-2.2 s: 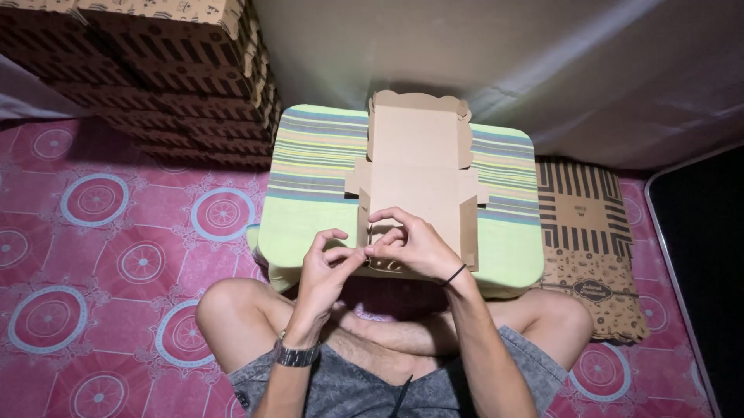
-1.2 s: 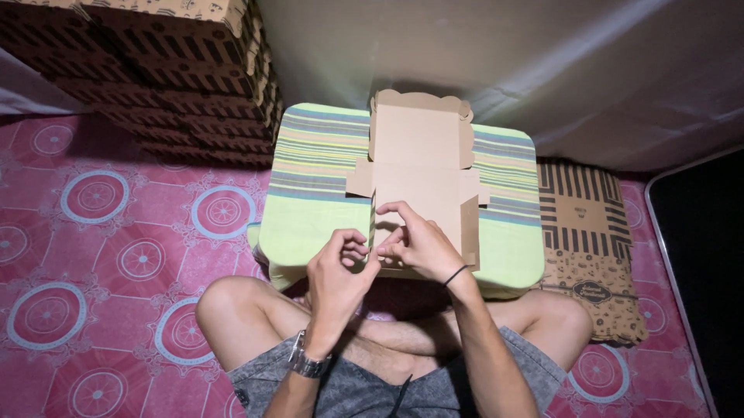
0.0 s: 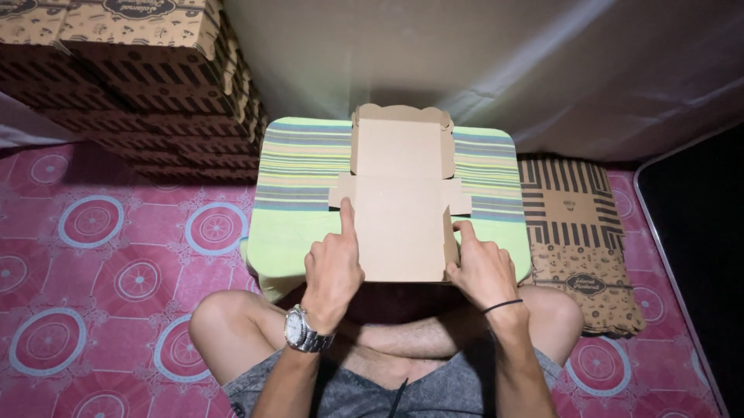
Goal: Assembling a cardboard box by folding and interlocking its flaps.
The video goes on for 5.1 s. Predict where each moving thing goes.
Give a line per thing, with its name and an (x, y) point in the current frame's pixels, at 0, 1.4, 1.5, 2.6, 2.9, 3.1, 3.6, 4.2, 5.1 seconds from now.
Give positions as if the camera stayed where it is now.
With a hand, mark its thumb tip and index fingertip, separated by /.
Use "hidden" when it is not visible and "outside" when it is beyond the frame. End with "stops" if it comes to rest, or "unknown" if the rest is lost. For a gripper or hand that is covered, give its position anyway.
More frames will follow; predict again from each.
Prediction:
brown cardboard box with scalloped lid: (401, 195) (404, 194) (404, 194) (408, 197) (406, 205) (404, 205) (406, 209) stops
left hand: (346, 260)/(343, 200) (373, 215)/(358, 174) (379, 199)/(355, 169) (364, 173)/(360, 202) (365, 182)/(350, 179) (358, 180)/(350, 147) (395, 201)/(400, 195) (396, 202)/(397, 202) (372, 202)/(381, 197)
right hand: (453, 262)/(456, 229) (436, 205)/(451, 180) (436, 194)/(455, 175) (454, 184)/(478, 169) (449, 191)/(477, 169) (446, 190)/(474, 158) (422, 211)/(417, 197) (421, 211)/(409, 197) (449, 200)/(437, 200)

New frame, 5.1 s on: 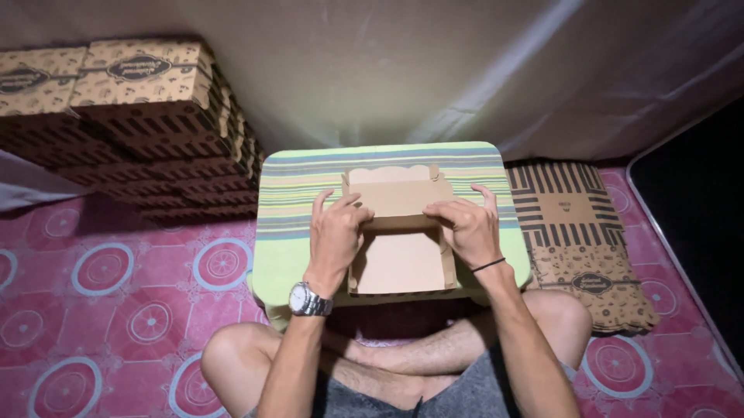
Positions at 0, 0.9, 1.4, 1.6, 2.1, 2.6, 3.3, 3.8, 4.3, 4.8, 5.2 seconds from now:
left hand: (364, 223)/(372, 217) (413, 221)/(419, 207) (441, 224)/(446, 218) (439, 224)/(446, 216) (442, 231)/(445, 221) (433, 229)/(440, 221) (430, 223)/(436, 215) (438, 230)/(437, 221) (437, 224)/(439, 217) stops
right hand: (438, 213)/(426, 214) (443, 233)/(446, 212) (454, 233)/(459, 215) (451, 229)/(456, 215) (453, 227)/(455, 216) (456, 233)/(459, 212) (442, 227)/(448, 214) stops

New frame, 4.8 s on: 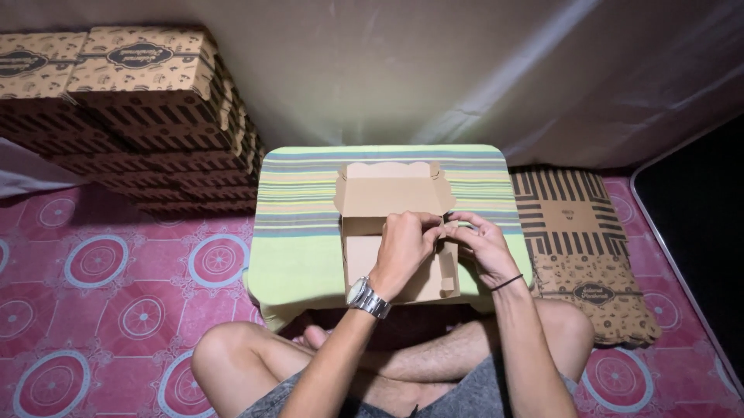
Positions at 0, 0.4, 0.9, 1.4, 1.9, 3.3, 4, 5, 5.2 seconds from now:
left hand: (439, 230)/(443, 222) (438, 233)/(443, 223) (438, 233)/(442, 219) (439, 237)/(441, 225) (430, 243)/(431, 241) (350, 246)/(341, 229) (332, 253)/(331, 229) (347, 240)/(338, 228) (350, 241)/(339, 227)
right hand: (446, 228)/(449, 215) (446, 229)/(448, 214) (446, 227)/(448, 213) (447, 228)/(455, 213) (439, 231)/(446, 219) (425, 228)/(448, 192) (357, 241)/(346, 233) (355, 244)/(345, 236) (357, 241)/(346, 230)

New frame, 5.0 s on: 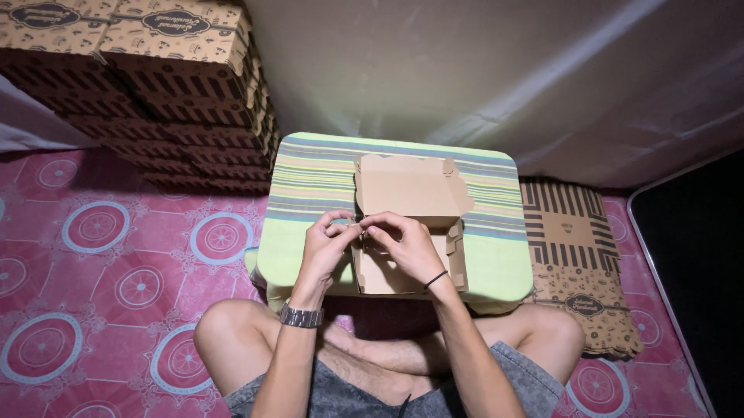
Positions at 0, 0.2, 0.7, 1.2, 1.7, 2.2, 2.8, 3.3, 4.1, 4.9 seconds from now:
left hand: (362, 228)/(352, 215) (365, 229)/(354, 214) (365, 230)/(352, 215) (365, 228)/(352, 216) (359, 230)/(351, 221) (361, 239)/(353, 221) (363, 236)/(354, 222) (362, 237)/(352, 234) (363, 236)/(363, 236) (363, 226)/(359, 224)
right hand: (370, 233)/(361, 224) (373, 230)/(362, 218) (368, 232)/(374, 206) (367, 239)/(366, 223) (368, 237)/(366, 222) (369, 241)/(366, 224) (372, 238)/(366, 223) (369, 242)/(366, 230) (373, 235)/(370, 234) (375, 233)/(372, 233)

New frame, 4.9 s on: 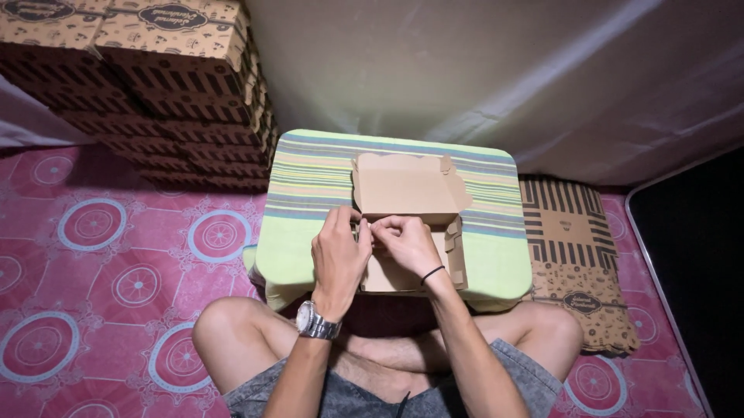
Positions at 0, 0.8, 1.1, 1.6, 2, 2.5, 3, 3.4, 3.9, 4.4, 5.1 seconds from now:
left hand: (363, 223)/(359, 222) (360, 232)/(368, 220) (359, 225)/(361, 213) (355, 223)/(360, 208) (352, 225)/(353, 201) (371, 195)/(331, 179) (374, 207)/(360, 186) (376, 204)/(365, 176) (384, 160)/(380, 167) (368, 157)/(362, 132) (383, 188)/(375, 158)
right hand: (375, 230)/(372, 231) (375, 234)/(372, 237) (450, 226)/(447, 224) (455, 233)/(458, 230) (450, 234)/(453, 236) (459, 213)/(469, 196) (449, 205)/(468, 186) (452, 205)/(456, 186) (453, 172)/(461, 170) (472, 169)/(477, 143) (473, 189)/(478, 158)

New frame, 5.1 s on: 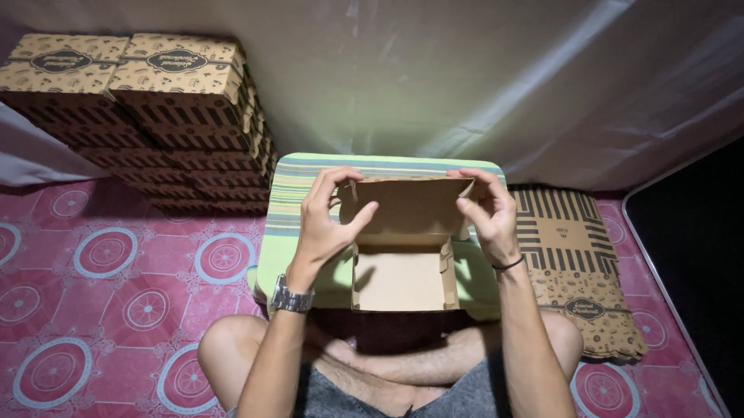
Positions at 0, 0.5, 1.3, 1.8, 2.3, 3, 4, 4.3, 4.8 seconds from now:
left hand: (372, 204)/(362, 176) (340, 192)/(365, 195) (365, 217)/(369, 205) (400, 200)/(409, 208) (369, 211)/(381, 212) (403, 225)/(411, 217) (359, 203)/(366, 194) (359, 192)/(337, 169) (346, 202)/(335, 189)
right hand: (458, 200)/(459, 171) (474, 194)/(463, 193) (456, 215)/(453, 210) (457, 219)/(446, 210) (440, 214)/(433, 215) (445, 211)/(438, 210) (467, 211)/(471, 193) (483, 194)/(494, 181) (493, 182)/(485, 182)

